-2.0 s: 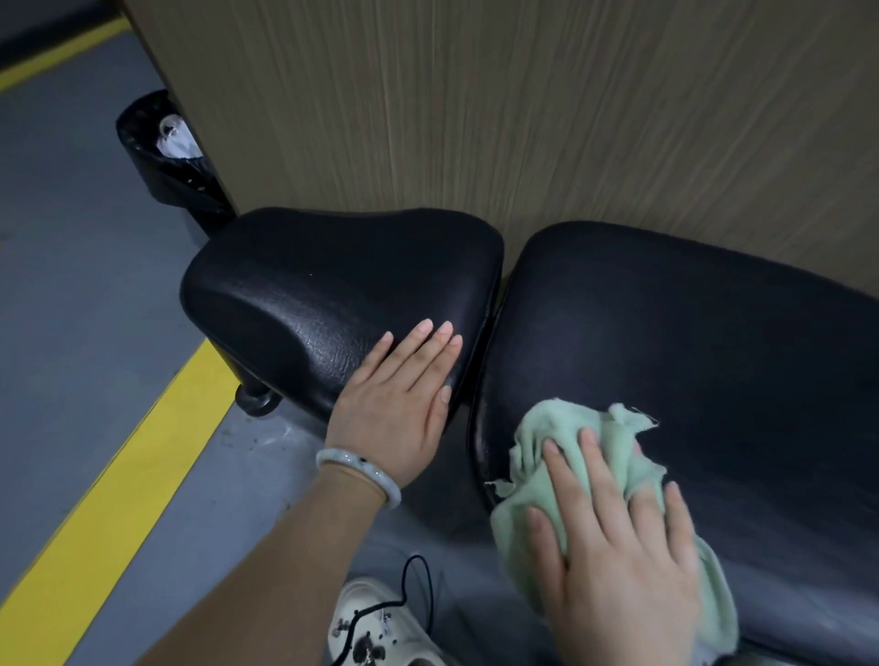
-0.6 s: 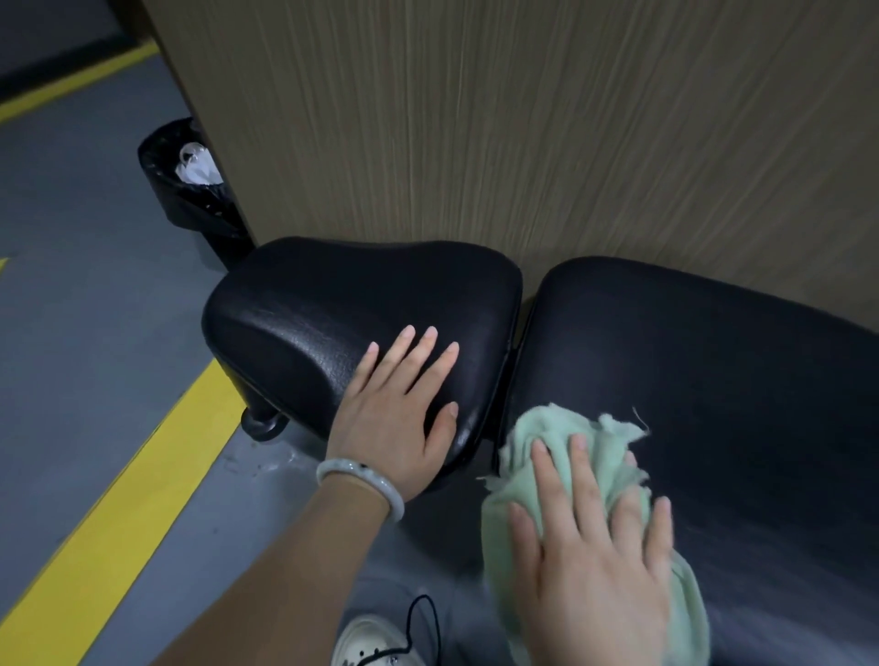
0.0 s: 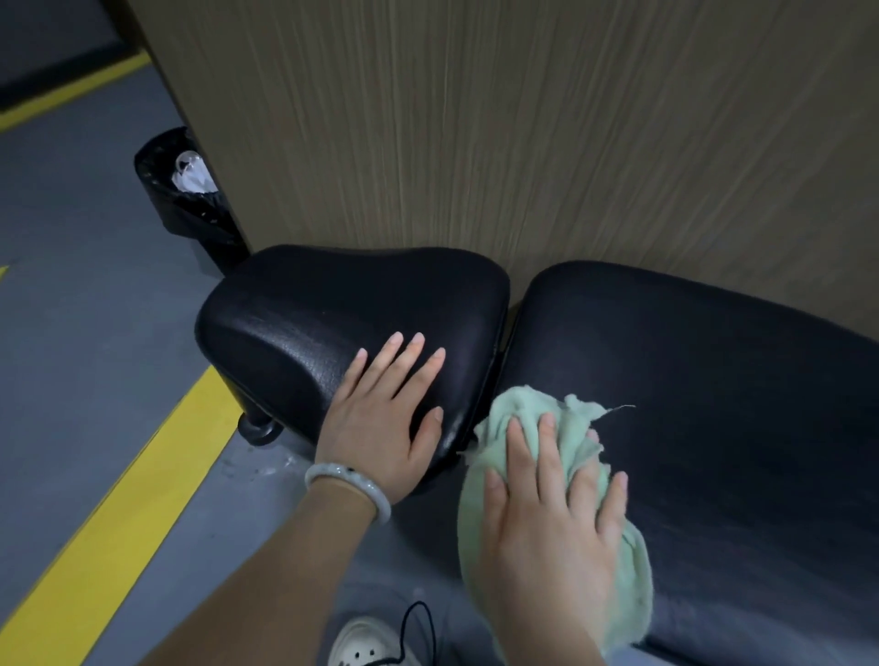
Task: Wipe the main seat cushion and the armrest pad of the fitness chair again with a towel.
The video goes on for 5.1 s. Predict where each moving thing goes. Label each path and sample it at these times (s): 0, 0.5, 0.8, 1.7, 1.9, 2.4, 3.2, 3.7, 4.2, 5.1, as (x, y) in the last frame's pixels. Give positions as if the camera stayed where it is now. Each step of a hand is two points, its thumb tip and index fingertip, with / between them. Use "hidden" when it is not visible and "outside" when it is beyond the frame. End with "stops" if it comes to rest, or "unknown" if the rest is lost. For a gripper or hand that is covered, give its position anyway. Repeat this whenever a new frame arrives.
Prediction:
light green towel: (552, 508) (537, 488) (566, 521) (573, 522) (550, 505) (549, 501) (556, 503) (559, 510) (614, 529) (730, 570)
left hand: (429, 405)/(433, 354) (432, 404)/(436, 354) (431, 405)/(434, 354) (432, 401)/(435, 354) (433, 402)/(431, 353) (435, 400)/(428, 351) (438, 396)/(430, 346) (447, 403)/(428, 343) (525, 476)/(505, 403) (564, 477)/(531, 404)
right hand: (511, 467)/(533, 428) (481, 422)/(513, 394) (508, 490)/(538, 441) (510, 490)/(531, 436) (490, 453)/(506, 414) (491, 441)/(506, 404) (501, 463)/(510, 420) (502, 454)/(511, 416) (544, 492)/(544, 446) (654, 561)/(637, 500)

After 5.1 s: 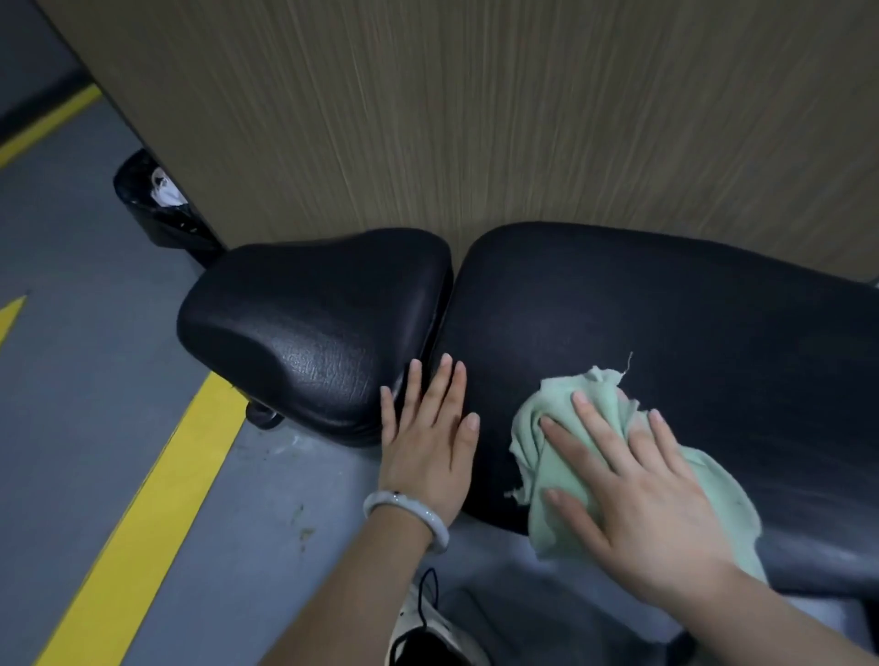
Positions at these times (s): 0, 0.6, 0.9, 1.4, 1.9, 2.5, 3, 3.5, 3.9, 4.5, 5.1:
light green towel: (621, 474) (621, 468) (623, 493) (701, 495) (696, 469) (692, 477) (770, 479) (674, 480) (771, 502) (844, 512) outside
left hand: (469, 412)/(456, 358) (477, 421)/(457, 357) (494, 423)/(458, 353) (578, 412)/(547, 364) (584, 409)/(543, 374) (591, 415)/(551, 364) stops
right hand: (553, 473)/(555, 429) (549, 470)/(544, 420) (558, 485)/(544, 431) (648, 417)/(634, 360) (643, 378)/(629, 319) (640, 397)/(636, 335) (699, 430)/(658, 378) (616, 481)/(611, 429) (741, 491)/(710, 454) (831, 508)/(790, 460) outside/(872, 456)

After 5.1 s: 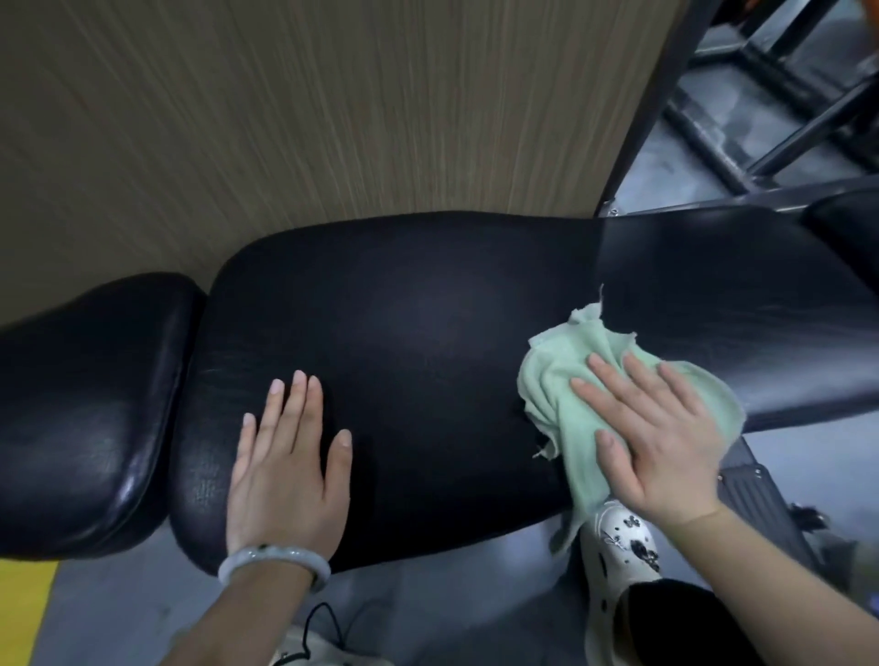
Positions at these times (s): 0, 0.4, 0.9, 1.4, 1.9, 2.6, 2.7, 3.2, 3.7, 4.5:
light green towel: (614, 409) (615, 403) (781, 360) (803, 354) (811, 351) (844, 324) (848, 323) (841, 324) (838, 326) outside
left hand: (340, 429)/(308, 377) (392, 430)/(344, 397) (636, 383)/(600, 336) (634, 380)/(603, 326) (646, 371)/(603, 329) (753, 313)/(699, 283) (751, 313)/(687, 289) (766, 331)/(688, 311) (766, 328)/(689, 308) (765, 331)/(687, 315)
right hand: (603, 409)/(580, 369) (599, 430)/(572, 382) (765, 373)/(731, 332) (789, 373)/(759, 326) (773, 363)/(749, 321) (821, 300)/(780, 258) (817, 289)/(775, 250) (818, 307)/(776, 258) (818, 301)/(781, 258) outside

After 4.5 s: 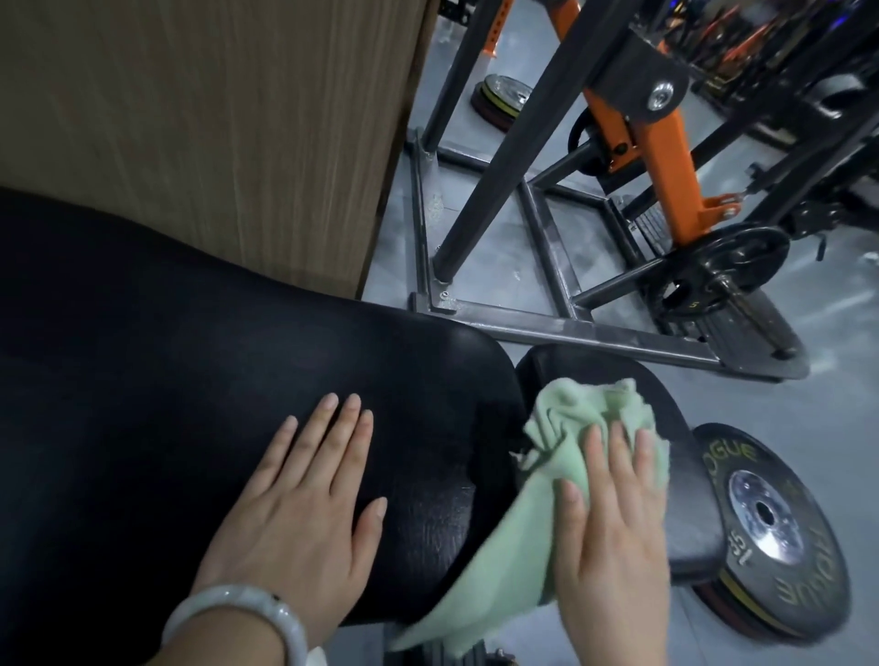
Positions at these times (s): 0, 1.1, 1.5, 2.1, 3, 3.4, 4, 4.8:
light green towel: (556, 494) (539, 425) (551, 443) (547, 464) (549, 456) (555, 465) (544, 459) (540, 467)
right hand: (571, 476)/(595, 424) (562, 316)/(563, 321) (542, 428)/(540, 373) (510, 420)/(536, 389) (455, 444)/(474, 364) (451, 472)/(471, 392) (448, 431)/(470, 357) (460, 421)/(516, 360)

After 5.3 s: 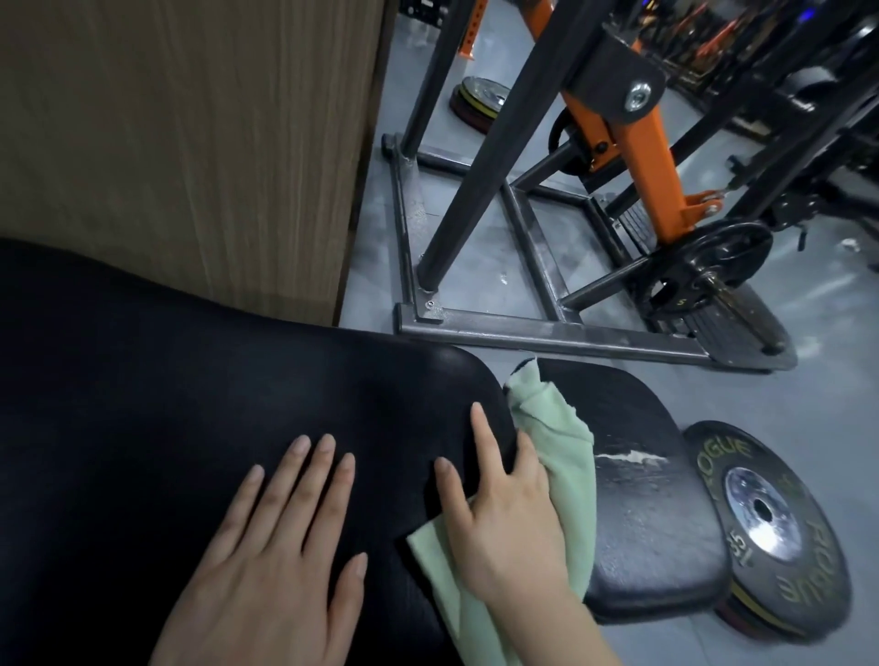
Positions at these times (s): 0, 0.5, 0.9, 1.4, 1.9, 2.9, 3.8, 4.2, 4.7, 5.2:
light green towel: (525, 508) (522, 513) (530, 522) (531, 526) (525, 521) (507, 463) (512, 473) (551, 542) (623, 516) (635, 499)
left hand: (361, 540)/(333, 475) (360, 540)/(332, 471) (360, 542)/(332, 472) (358, 540)/(331, 471) (360, 538)/(334, 473) (358, 540)/(335, 466) (360, 538)/(335, 472) (361, 539)/(336, 466) (361, 540)/(340, 464) (361, 541)/(344, 450)
right hand: (439, 458)/(476, 394) (441, 448)/(487, 387) (448, 483)/(484, 410) (457, 482)/(497, 410) (451, 457)/(499, 393) (452, 382)/(484, 341) (441, 408)/(467, 356) (458, 543)/(469, 454) (565, 476)/(589, 414) (572, 503)/(606, 478)

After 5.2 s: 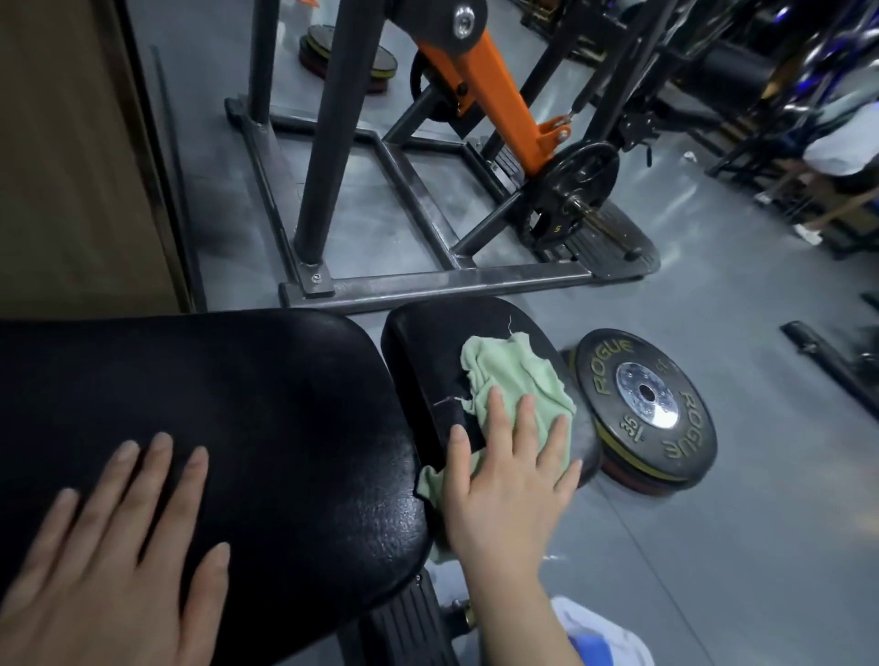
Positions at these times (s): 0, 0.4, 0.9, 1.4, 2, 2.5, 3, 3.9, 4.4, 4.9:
light green towel: (511, 409) (528, 433) (536, 425) (539, 449) (507, 480) (535, 476) (501, 487) (498, 487) (501, 490) (526, 482)
left hand: (227, 530)/(195, 445) (254, 520)/(217, 443) (412, 468)/(392, 413) (412, 464)/(398, 408) stops
right hand: (454, 429)/(488, 398) (502, 411)/(531, 371) (514, 400)/(516, 377) (518, 443)/(526, 414) (550, 405)/(579, 393) (480, 427)/(552, 417) (545, 411)/(594, 412) (530, 431)/(589, 431) (533, 418)/(595, 423) (483, 442)/(552, 421)

